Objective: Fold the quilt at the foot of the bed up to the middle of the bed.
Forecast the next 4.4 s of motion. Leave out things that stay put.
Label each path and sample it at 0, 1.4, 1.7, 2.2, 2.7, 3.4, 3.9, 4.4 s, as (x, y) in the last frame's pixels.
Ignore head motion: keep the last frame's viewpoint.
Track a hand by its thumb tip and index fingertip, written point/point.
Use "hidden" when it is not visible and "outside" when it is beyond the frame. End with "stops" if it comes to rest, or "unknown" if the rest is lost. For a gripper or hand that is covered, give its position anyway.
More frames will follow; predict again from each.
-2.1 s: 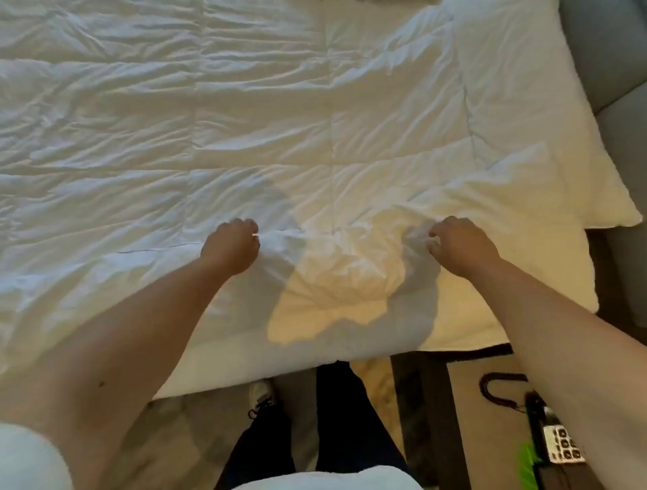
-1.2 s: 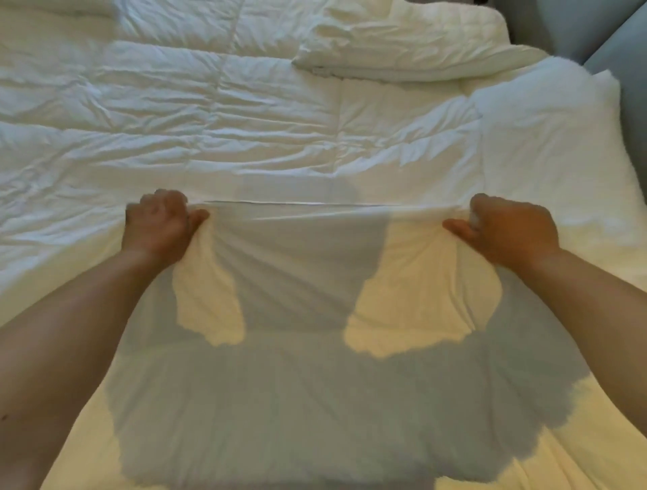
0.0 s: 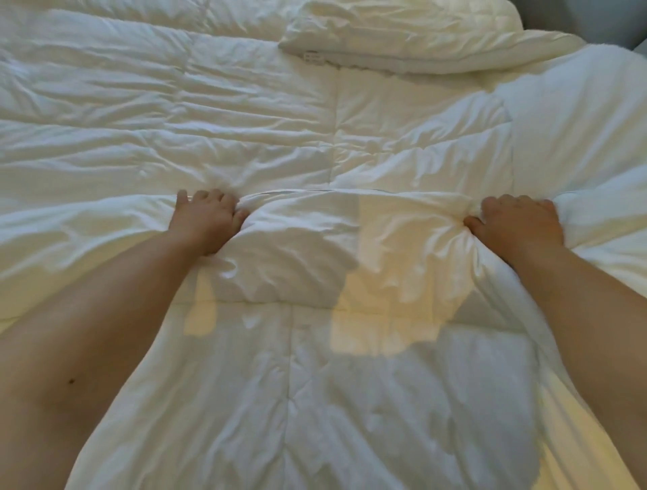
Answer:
white quilt: (293, 182) outside outside outside outside outside outside outside
left hand: (242, 208)/(229, 203) outside outside outside outside outside outside outside
right hand: (472, 213)/(494, 210) (20, 316)/(74, 273) outside outside outside outside outside/(3, 134) outside

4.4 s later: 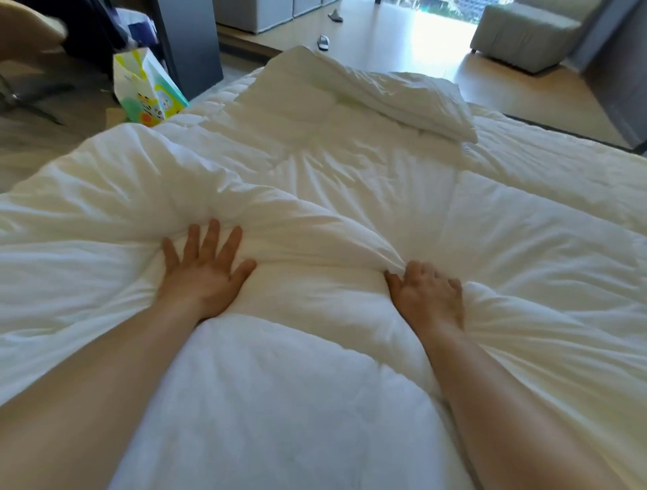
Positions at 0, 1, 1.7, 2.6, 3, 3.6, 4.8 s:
white quilt: (384, 273) (352, 210) (342, 207) (393, 213) (406, 294) (395, 390) (309, 435)
left hand: (250, 261)/(236, 226) (278, 246)/(265, 233) (277, 247)/(267, 228) outside outside outside outside
right hand: (392, 274)/(409, 280) (394, 120)/(415, 113) (399, 94)/(406, 95) outside (236, 256)/(271, 242) outside outside

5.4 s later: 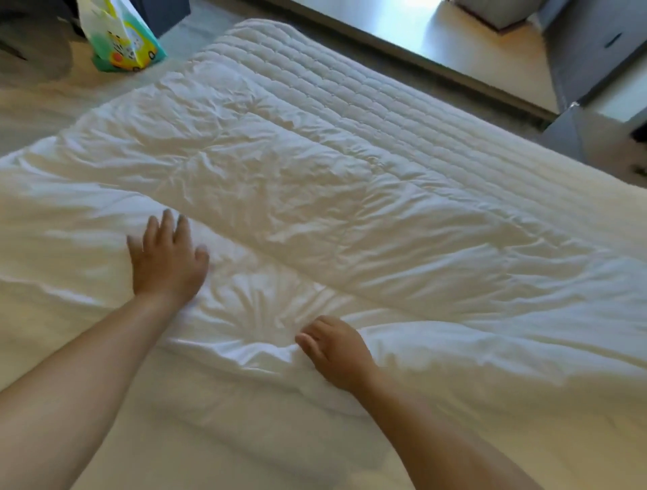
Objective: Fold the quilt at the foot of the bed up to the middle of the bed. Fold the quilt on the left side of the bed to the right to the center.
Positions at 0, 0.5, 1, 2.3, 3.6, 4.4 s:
white quilt: (374, 263) (512, 311) (616, 345) outside outside outside
left hand: (198, 247)/(178, 221) (468, 349)/(440, 320) (628, 446)/(640, 388) (613, 426)/(598, 432) (617, 460)/(583, 403) outside
right hand: (295, 335)/(304, 343) (578, 377)/(572, 368) outside outside outside outside

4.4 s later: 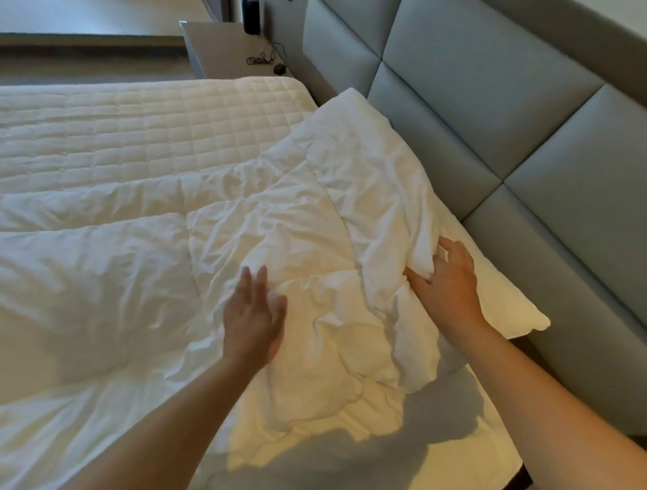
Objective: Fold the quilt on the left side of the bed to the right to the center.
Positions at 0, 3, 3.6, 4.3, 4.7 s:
white quilt: (212, 293) outside outside outside outside
left hand: (283, 294)/(261, 267) (11, 420)/(22, 439) outside outside unknown
right hand: (404, 265)/(420, 248) (2, 428)/outside outside outside outside

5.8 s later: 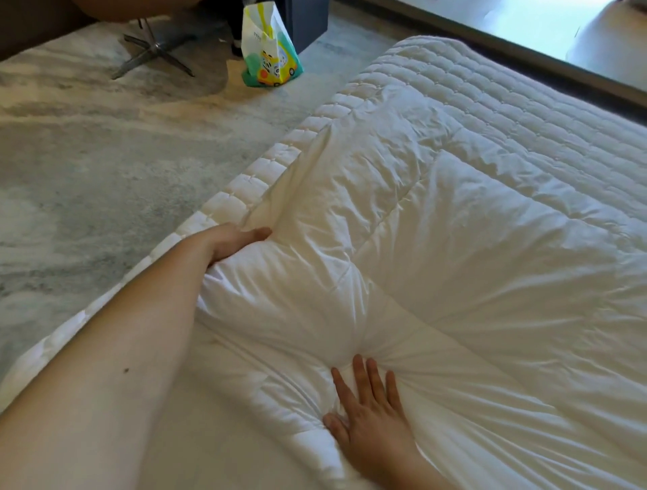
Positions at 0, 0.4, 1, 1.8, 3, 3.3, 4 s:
white quilt: (465, 303) (470, 315) outside outside outside outside outside
left hand: (277, 226)/(251, 240) (275, 229)/(283, 225) (612, 381)/(601, 320) outside outside outside outside
right hand: (328, 422)/(341, 366) (331, 411)/(336, 360) outside/(608, 358) outside outside outside outside

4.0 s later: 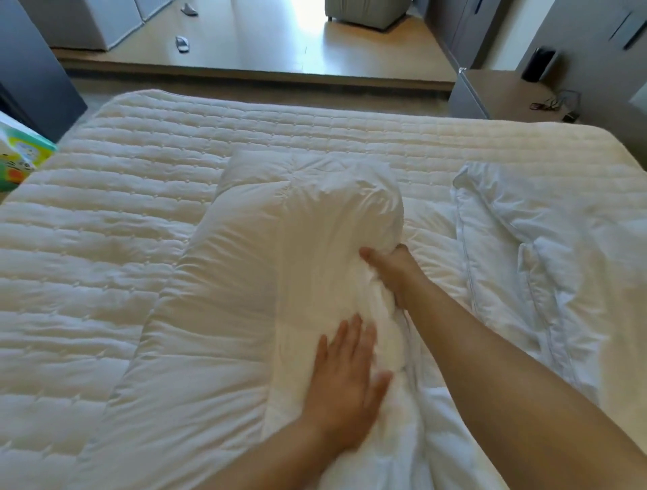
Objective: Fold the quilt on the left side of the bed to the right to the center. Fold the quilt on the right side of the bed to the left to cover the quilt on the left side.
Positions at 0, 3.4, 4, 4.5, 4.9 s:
white quilt: (384, 323) hidden (236, 405) (218, 319) (181, 312)

